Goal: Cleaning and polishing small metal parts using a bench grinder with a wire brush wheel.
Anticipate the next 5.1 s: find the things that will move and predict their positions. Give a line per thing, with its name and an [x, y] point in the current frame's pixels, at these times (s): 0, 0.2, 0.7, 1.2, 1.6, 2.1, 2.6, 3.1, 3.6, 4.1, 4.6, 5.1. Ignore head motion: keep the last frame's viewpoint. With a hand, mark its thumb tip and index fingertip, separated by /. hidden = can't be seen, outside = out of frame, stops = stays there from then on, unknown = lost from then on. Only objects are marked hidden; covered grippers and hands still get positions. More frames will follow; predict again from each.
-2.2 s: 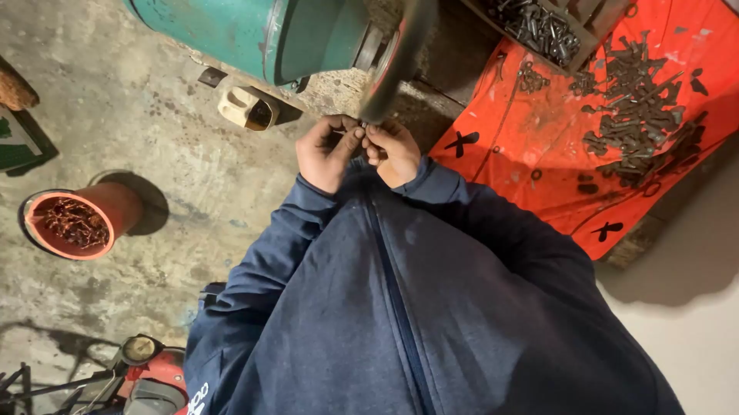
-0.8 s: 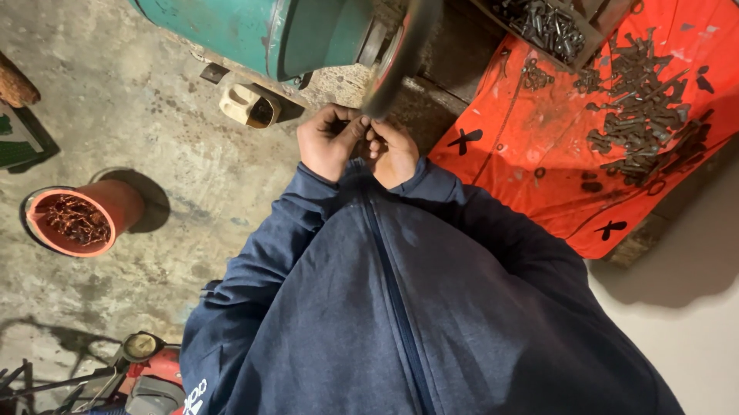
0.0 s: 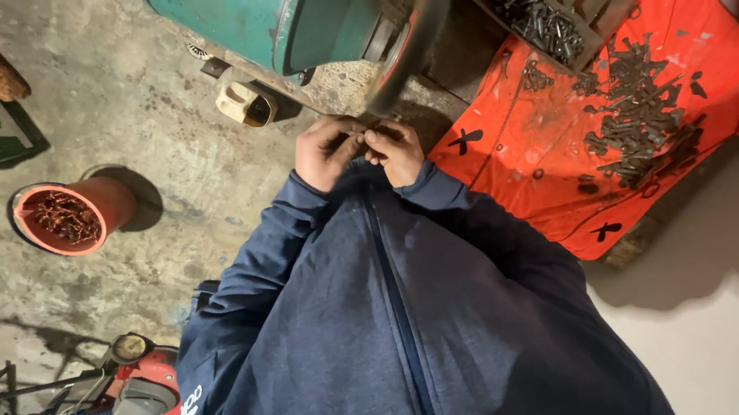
small metal nut: [364, 131] [366, 127] [381, 116] [390, 111] [389, 109] [389, 109] [382, 119] [379, 140] [378, 140] [377, 126] stops
left hand: [358, 137]/[357, 127] [362, 135]/[362, 123] [373, 123]/[373, 116] [385, 116]/[381, 116] [384, 116]/[381, 115] [383, 113]/[381, 115] [373, 127]/[373, 125] [372, 144]/[375, 146] [371, 145]/[373, 146] [374, 137]/[368, 135] [378, 124]/[372, 125] [376, 125]/[370, 126]
right hand: [371, 133]/[367, 135] [375, 128]/[368, 127] [387, 117]/[377, 110] [399, 111]/[392, 105] [400, 114]/[392, 110] [398, 111]/[388, 106] [389, 122]/[382, 121] [385, 140]/[381, 129] [382, 145]/[385, 132] [387, 128]/[381, 128] [394, 119]/[388, 123] [389, 121]/[384, 125]

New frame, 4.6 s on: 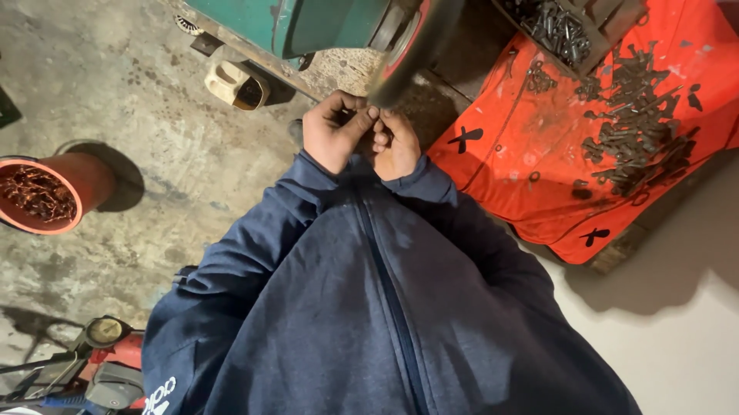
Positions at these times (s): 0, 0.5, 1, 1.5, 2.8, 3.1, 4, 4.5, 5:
small metal nut: hidden hidden hidden hidden hidden hidden hidden [461, 144] [377, 155]
left hand: [371, 111]/[365, 112] [369, 111]/[363, 112] [366, 115]/[361, 116] [364, 117]/[358, 118] [415, 169]/[411, 180] [436, 171]/[426, 186] [433, 184]/[433, 175] [434, 152]/[438, 137] [368, 159]/[369, 155]
right hand: [388, 108]/[381, 111] [383, 110]/[378, 113] [383, 115]/[382, 113] [378, 115]/[377, 114] [592, 127]/[601, 116] [564, 129]/[568, 120] [502, 103]/[508, 101] [470, 143]/[458, 147] [382, 159]/[385, 156]

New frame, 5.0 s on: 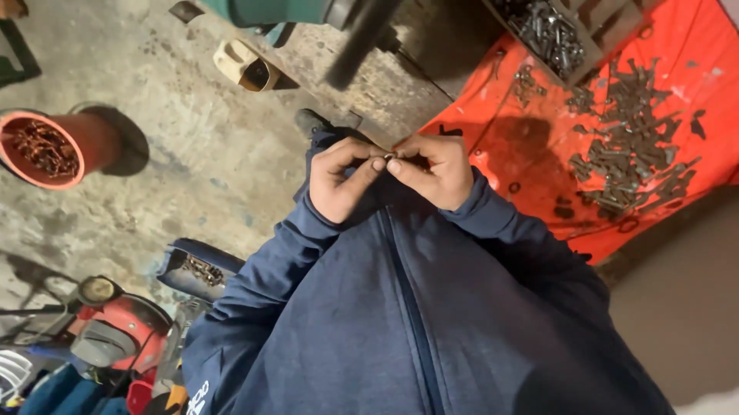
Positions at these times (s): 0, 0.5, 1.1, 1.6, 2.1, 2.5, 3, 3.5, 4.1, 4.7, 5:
small metal nut: [388, 157] [348, 128] [344, 108] [346, 106] [344, 116] [341, 112] [347, 110] [342, 107] [339, 114] [346, 105] [344, 102]
left hand: [379, 161]/[381, 157] [341, 134]/[342, 128] [335, 112]/[337, 110] [333, 105]/[338, 109] [336, 119]/[340, 118] [331, 117]/[329, 117] [335, 114]/[339, 113] [331, 108]/[338, 111] [328, 120]/[327, 118] [335, 108]/[339, 107] [335, 103]/[337, 101]
right hand: [393, 161]/[396, 158] [356, 132]/[358, 132] [355, 106]/[350, 112] [356, 106]/[353, 105] [351, 117]/[354, 117] [349, 117]/[351, 112] [357, 104]/[355, 109] [358, 104]/[354, 105] [349, 114]/[348, 117] [358, 102]/[354, 103] [357, 97]/[356, 96]

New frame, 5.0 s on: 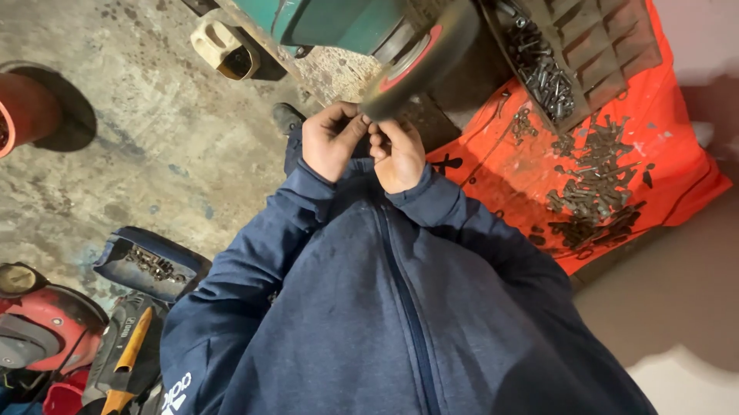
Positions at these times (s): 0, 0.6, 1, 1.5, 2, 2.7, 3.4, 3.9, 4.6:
left hand: [364, 119]/[365, 116] [362, 132]/[364, 127] [366, 134]/[369, 123] [365, 127]/[368, 124] [369, 123]/[367, 121] [363, 140]/[362, 135] [363, 139]/[357, 134] [364, 136]/[361, 134] [365, 125]/[364, 125]
right hand: [383, 115]/[381, 114] [375, 132]/[376, 131] [378, 134]/[371, 135] [383, 124]/[377, 126] [386, 121]/[379, 119] [375, 139]/[373, 135] [373, 131]/[371, 128] [375, 128]/[374, 125] [380, 119]/[376, 122]

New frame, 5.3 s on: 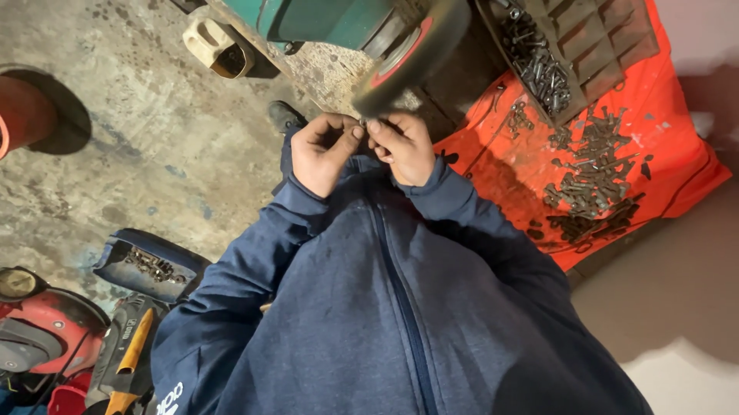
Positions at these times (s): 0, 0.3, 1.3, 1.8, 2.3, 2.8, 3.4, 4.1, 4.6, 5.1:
small metal nut: [363, 122] [364, 122] [371, 134] [533, 100] hidden hidden hidden hidden hidden hidden
small metal nut: hidden hidden hidden hidden hidden [496, 92] [429, 142] [358, 114] [365, 107] [366, 102]
left hand: [357, 132]/[357, 126] [357, 128]/[358, 126] [360, 136]/[360, 142] [384, 174]/[387, 175] [388, 184]/[391, 187] [388, 188]/[388, 191] [413, 153]/[415, 139] [352, 120]/[355, 113] [356, 110]/[357, 113] [361, 104]/[362, 104]
right hand: [376, 122]/[370, 127] [372, 126]/[367, 122] [382, 136]/[380, 127] [526, 105]/[540, 94] [507, 110]/[513, 92] [507, 106]/[508, 108] [440, 141]/[428, 142] [368, 115]/[363, 119] [376, 108]/[373, 112] [378, 98]/[372, 101]

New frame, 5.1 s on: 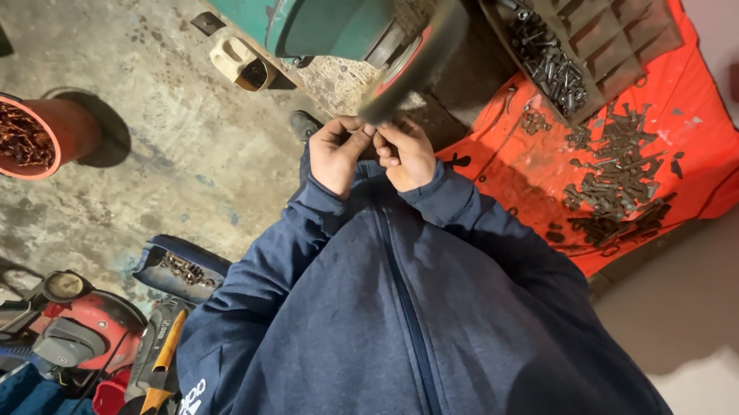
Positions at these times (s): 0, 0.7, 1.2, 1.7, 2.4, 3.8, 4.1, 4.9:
small metal nut: [373, 126] [371, 129] [372, 127] [365, 130] [366, 126] [359, 129] [356, 135] [361, 128]
left hand: [367, 128]/[369, 128] [363, 136]/[366, 131] [363, 132]/[366, 129] [359, 139]/[361, 129] [358, 128]/[354, 128] [348, 139]/[352, 134] [346, 140]/[346, 134] [354, 135]/[354, 124]
right hand: [384, 121]/[379, 124] [379, 131]/[380, 132] [382, 128]/[380, 129] [373, 133]/[368, 135] [371, 129]/[367, 132] [368, 129]/[364, 135] [364, 140]/[362, 140] [373, 131]/[368, 134]

